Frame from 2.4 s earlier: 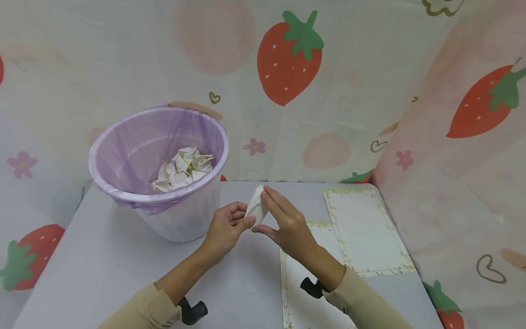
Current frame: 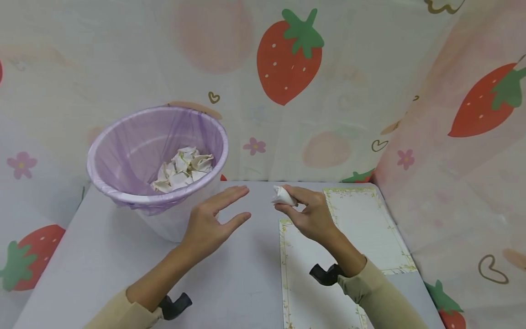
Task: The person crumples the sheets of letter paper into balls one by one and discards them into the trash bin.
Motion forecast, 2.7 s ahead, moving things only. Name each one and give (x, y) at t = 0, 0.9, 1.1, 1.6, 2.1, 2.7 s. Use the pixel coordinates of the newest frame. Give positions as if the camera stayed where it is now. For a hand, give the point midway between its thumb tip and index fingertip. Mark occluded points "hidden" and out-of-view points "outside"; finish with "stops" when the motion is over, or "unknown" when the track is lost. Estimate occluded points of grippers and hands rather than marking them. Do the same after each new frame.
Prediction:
crumpled white paper ball: (283, 196) (284, 169) (277, 155) (239, 118) (198, 120) (164, 117)
left hand: (247, 201) (210, 194) (208, 196) stops
right hand: (272, 197) (274, 172) (267, 159) (233, 125) (196, 126) (166, 123)

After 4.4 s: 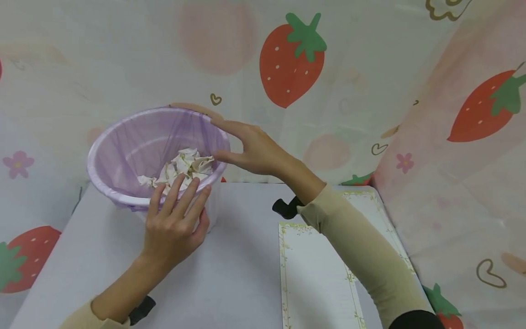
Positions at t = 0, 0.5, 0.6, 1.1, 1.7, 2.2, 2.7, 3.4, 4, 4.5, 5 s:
gold-bordered letter paper sheet: (316, 281) (316, 281) (316, 281) (316, 281) (316, 281) (314, 277) (306, 277) (304, 276) (297, 271) (290, 265) (276, 267)
left hand: (208, 196) (218, 204) (226, 209) (251, 223) (247, 216) (257, 221) (263, 218) (265, 228) (263, 225) (261, 217) (256, 216)
right hand: (213, 142) (281, 169) (291, 175) (313, 211) (311, 232) (308, 235) (299, 234) (300, 231) (305, 221) (300, 213) (296, 220)

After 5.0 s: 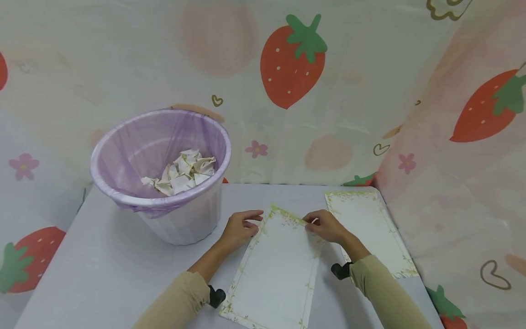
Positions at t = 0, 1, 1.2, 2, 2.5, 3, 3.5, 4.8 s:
gold-bordered letter paper sheet: (277, 268) (281, 258) (281, 258) (285, 241) (286, 244) (270, 265) (268, 267) (273, 263)
left hand: (258, 217) (245, 235) (245, 233) (240, 224) (241, 213) (250, 218) (247, 222) (251, 225)
right hand: (298, 221) (306, 211) (306, 209) (309, 217) (310, 219) (308, 218) stops

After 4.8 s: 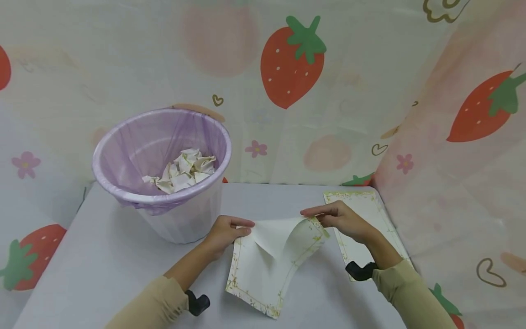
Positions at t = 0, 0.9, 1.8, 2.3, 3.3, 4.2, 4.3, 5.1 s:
gold-bordered letter paper sheet: (272, 260) (265, 260) (270, 263) (271, 256) (275, 243) (279, 245) (277, 244) (274, 236)
left hand: (250, 224) (254, 221) (261, 222) (262, 215) (256, 220) (256, 224) (256, 223) (263, 220)
right hand: (305, 214) (282, 224) (272, 223) (267, 227) (273, 212) (271, 214) (271, 212) (266, 207)

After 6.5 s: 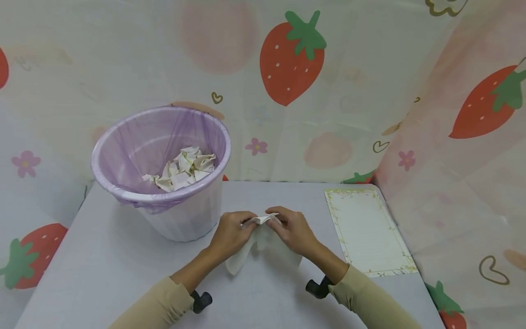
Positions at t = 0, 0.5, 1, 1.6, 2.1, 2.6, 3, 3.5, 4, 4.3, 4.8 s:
gold-bordered letter paper sheet: (264, 238) (260, 234) (256, 238) (258, 242) (261, 244) (264, 244) (265, 246) (265, 250) (266, 247) (263, 244) (266, 235)
left hand: (257, 218) (253, 215) (250, 214) (253, 218) (257, 221) (259, 220) (265, 221) (267, 224) (262, 220) (256, 215) (248, 203)
right hand: (262, 215) (268, 211) (264, 216) (262, 217) (263, 217) (265, 217) (266, 220) (268, 222) (265, 217) (268, 219) (274, 220)

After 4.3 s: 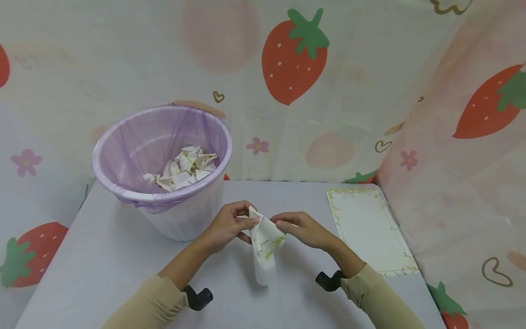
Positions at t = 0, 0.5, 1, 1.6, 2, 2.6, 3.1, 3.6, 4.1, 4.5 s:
gold-bordered letter paper sheet: (265, 244) (267, 235) (270, 224) (266, 233) (262, 245) (261, 249) (259, 250) (260, 255) (263, 260) (267, 258)
left hand: (257, 215) (249, 202) (242, 193) (248, 200) (255, 210) (256, 217) (259, 217) (265, 222) (268, 229) (265, 225)
right hand: (269, 219) (275, 220) (273, 225) (266, 214) (262, 222) (261, 231) (263, 232) (266, 232) stops

